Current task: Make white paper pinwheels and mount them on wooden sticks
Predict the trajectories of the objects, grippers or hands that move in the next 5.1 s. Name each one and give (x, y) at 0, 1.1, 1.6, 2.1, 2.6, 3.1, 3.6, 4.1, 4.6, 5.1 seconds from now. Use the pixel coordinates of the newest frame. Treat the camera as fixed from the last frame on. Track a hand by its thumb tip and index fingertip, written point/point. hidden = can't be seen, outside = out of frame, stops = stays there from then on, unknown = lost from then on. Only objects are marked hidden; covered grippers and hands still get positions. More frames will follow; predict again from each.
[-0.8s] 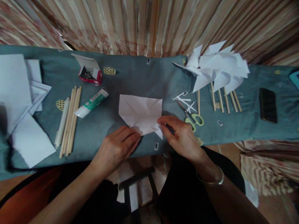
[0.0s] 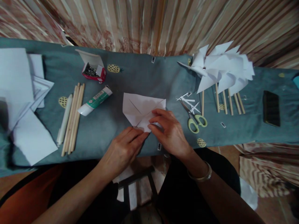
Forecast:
white paper pinwheel: (144, 116) (144, 116) (144, 116) (143, 116) (143, 116) (140, 110) (140, 114) (141, 114) (142, 121) (142, 120)
left hand: (142, 142)/(151, 135) (143, 142)/(149, 134) (143, 142)/(149, 134) (143, 141)/(148, 134) (143, 141)/(149, 134) (121, 120)/(129, 118) (144, 138)/(146, 132) (141, 139)/(142, 137) (141, 147)/(148, 136) (142, 147)/(149, 139)
right hand: (151, 124)/(148, 124) (149, 124)/(146, 124) (149, 126)/(143, 121) (149, 127)/(140, 121) (161, 115)/(155, 101) (167, 116)/(163, 108) (168, 119)/(165, 110) (167, 126)/(156, 118) (153, 131)/(151, 132) (149, 128)/(149, 130)

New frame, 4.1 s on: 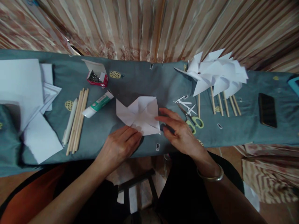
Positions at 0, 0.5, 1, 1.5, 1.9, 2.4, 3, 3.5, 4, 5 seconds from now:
white paper pinwheel: (140, 116) (141, 122) (141, 122) (141, 121) (141, 122) (141, 121) (141, 122) (141, 120) (141, 125) (140, 124)
left hand: (140, 139)/(141, 138) (140, 147)/(146, 137) (141, 147)/(147, 139) (140, 145)/(146, 138) (140, 144)/(146, 139) (140, 145)/(147, 139) (140, 145)/(145, 138) (130, 139)/(137, 133) (131, 135)/(135, 127) (139, 147)/(143, 140)
right hand: (165, 127)/(154, 120) (151, 132)/(150, 133) (148, 130)/(148, 131) (148, 130)/(148, 131) (148, 130)/(143, 128) (149, 131)/(139, 127) (150, 131)/(139, 126) (160, 116)/(157, 103) (158, 133)/(155, 119) (161, 130)/(149, 127)

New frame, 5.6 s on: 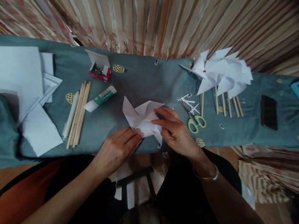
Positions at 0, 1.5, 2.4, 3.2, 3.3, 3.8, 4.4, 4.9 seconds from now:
left hand: (139, 142)/(142, 137) (139, 141)/(144, 135) (139, 140)/(145, 136) (140, 140)/(145, 136) (140, 140)/(144, 135) (133, 126)/(134, 124) (128, 107)/(134, 104) (132, 112)/(136, 97)
right hand: (164, 127)/(150, 124) (148, 130)/(145, 128) (151, 128)/(143, 124) (149, 131)/(135, 122) (149, 130)/(135, 122) (150, 128)/(139, 123) (151, 128)/(139, 121) (148, 127)/(138, 120)

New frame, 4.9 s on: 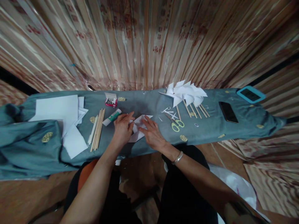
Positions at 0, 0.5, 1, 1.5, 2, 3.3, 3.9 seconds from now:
left hand: (133, 122)/(134, 113) (139, 127)/(138, 115) (133, 123)/(134, 112) (127, 117)/(126, 107) (125, 117)/(124, 107) (125, 119)/(125, 112) (127, 119)/(127, 112)

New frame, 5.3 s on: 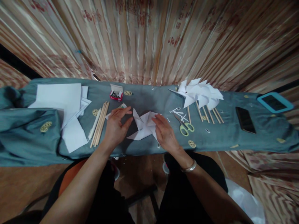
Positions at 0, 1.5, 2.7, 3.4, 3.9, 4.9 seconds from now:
white paper pinwheel: (144, 126) (143, 121) (143, 119) (145, 123) (143, 120) (134, 122)
left hand: (131, 118)/(133, 109) (142, 121)/(138, 116) (144, 120)/(136, 109) (147, 125)/(140, 113) (145, 122)/(137, 110) (136, 123)/(129, 111)
right hand: (158, 127)/(150, 118) (155, 120)/(157, 112) (152, 123)/(153, 114) (144, 128)/(148, 119) (143, 122)/(147, 114) (134, 123)/(137, 116)

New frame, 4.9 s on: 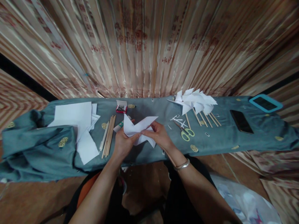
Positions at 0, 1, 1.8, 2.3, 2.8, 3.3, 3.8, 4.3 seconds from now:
white paper pinwheel: (140, 131) (141, 130) (143, 129) (146, 127) (146, 127) (147, 127) (140, 125) (96, 113)
left hand: (143, 133)/(135, 122) (142, 130)/(135, 122) (144, 129)/(137, 121) (147, 128)/(140, 119) (147, 127)/(140, 119) (148, 128)/(142, 120) (141, 126)/(134, 118) (100, 115)/(91, 109)
right hand: (141, 132)/(142, 126) (142, 132)/(142, 124) (143, 130)/(145, 123) (146, 127)/(148, 121) (148, 128)/(149, 121) (148, 128)/(150, 122) (149, 120)/(147, 119) (138, 127)/(138, 126)

